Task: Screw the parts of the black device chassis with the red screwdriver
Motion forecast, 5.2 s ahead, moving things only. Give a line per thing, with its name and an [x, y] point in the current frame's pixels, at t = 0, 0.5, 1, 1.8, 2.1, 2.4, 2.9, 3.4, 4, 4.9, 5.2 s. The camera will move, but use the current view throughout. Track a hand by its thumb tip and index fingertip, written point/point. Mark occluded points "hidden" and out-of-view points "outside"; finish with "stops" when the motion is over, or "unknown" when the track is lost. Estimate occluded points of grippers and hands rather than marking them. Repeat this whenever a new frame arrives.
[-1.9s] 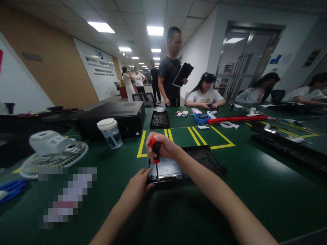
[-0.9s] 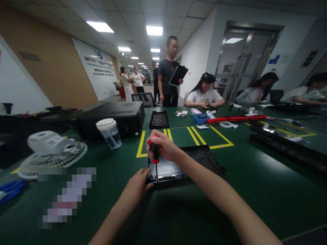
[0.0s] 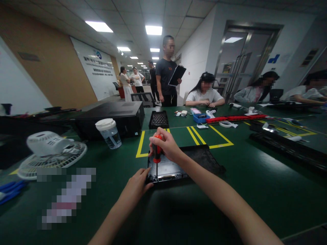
right hand: [151, 139]/[157, 139] [149, 140]/[157, 141] [147, 138]/[158, 142] [145, 135]/[156, 141] [146, 136]/[152, 141] [151, 133]/[148, 142] [151, 132]/[147, 141] [153, 133]/[146, 141] [153, 137]/[148, 140] [149, 141]/[152, 140] [147, 142]/[154, 141]

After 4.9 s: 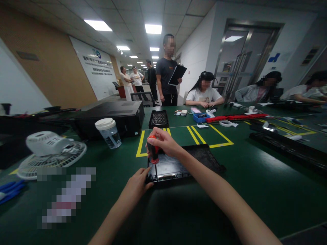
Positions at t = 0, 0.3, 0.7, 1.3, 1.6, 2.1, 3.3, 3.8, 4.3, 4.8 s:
right hand: [149, 141]/[152, 140] [147, 142]/[153, 140] [145, 141]/[156, 141] [148, 138]/[160, 141] [146, 139]/[159, 142] [142, 141]/[155, 144] [146, 138]/[146, 143] [149, 137]/[143, 144] [150, 139]/[145, 144] [150, 141]/[148, 145]

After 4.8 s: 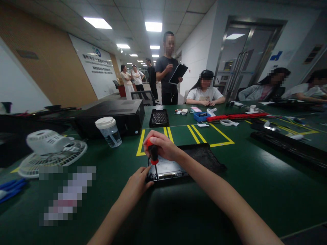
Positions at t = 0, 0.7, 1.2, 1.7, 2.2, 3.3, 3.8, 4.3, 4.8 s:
right hand: [150, 140]/[148, 144] [147, 141]/[151, 142] [144, 141]/[154, 142] [145, 139]/[157, 143] [145, 138]/[158, 143] [146, 137]/[148, 139] [153, 131]/[149, 139] [150, 135]/[144, 142] [148, 138]/[144, 143]

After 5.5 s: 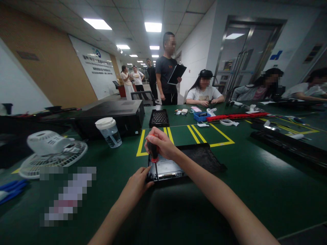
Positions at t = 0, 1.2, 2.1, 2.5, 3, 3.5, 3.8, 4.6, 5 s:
right hand: [148, 137]/[151, 139] [144, 138]/[156, 142] [146, 139]/[154, 141] [140, 144]/[140, 146] [142, 143]/[143, 148] [147, 140]/[139, 148] [147, 141]/[140, 148] [145, 143]/[143, 145] [143, 144]/[145, 144]

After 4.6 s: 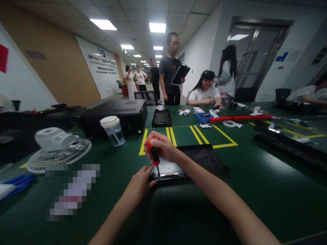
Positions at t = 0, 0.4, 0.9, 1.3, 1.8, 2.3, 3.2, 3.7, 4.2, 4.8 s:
right hand: [150, 142]/[149, 144] [149, 143]/[150, 144] [146, 145]/[152, 144] [146, 145]/[155, 145] [146, 143]/[158, 144] [147, 139]/[160, 143] [149, 139]/[159, 142] [147, 142]/[140, 140] [146, 147]/[138, 145] [152, 137]/[148, 146]

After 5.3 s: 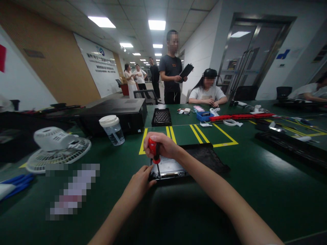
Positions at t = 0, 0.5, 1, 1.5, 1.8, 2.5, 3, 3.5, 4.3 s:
red and black screwdriver: [156, 154] [156, 155] [156, 155] [156, 155] [154, 156] [169, 144] [216, 156] [230, 178] [254, 215]
black device chassis: [188, 162] [187, 162] [187, 162] [187, 163] [187, 163] [186, 162] [187, 162] [187, 162] [215, 169]
right hand: [151, 138]/[147, 146] [152, 137]/[148, 144] [152, 137]/[148, 143] [149, 139]/[146, 145] [148, 141]/[146, 145] [168, 127]/[165, 130] [205, 164]/[202, 158] [226, 175]/[225, 177] [244, 207]/[239, 206]

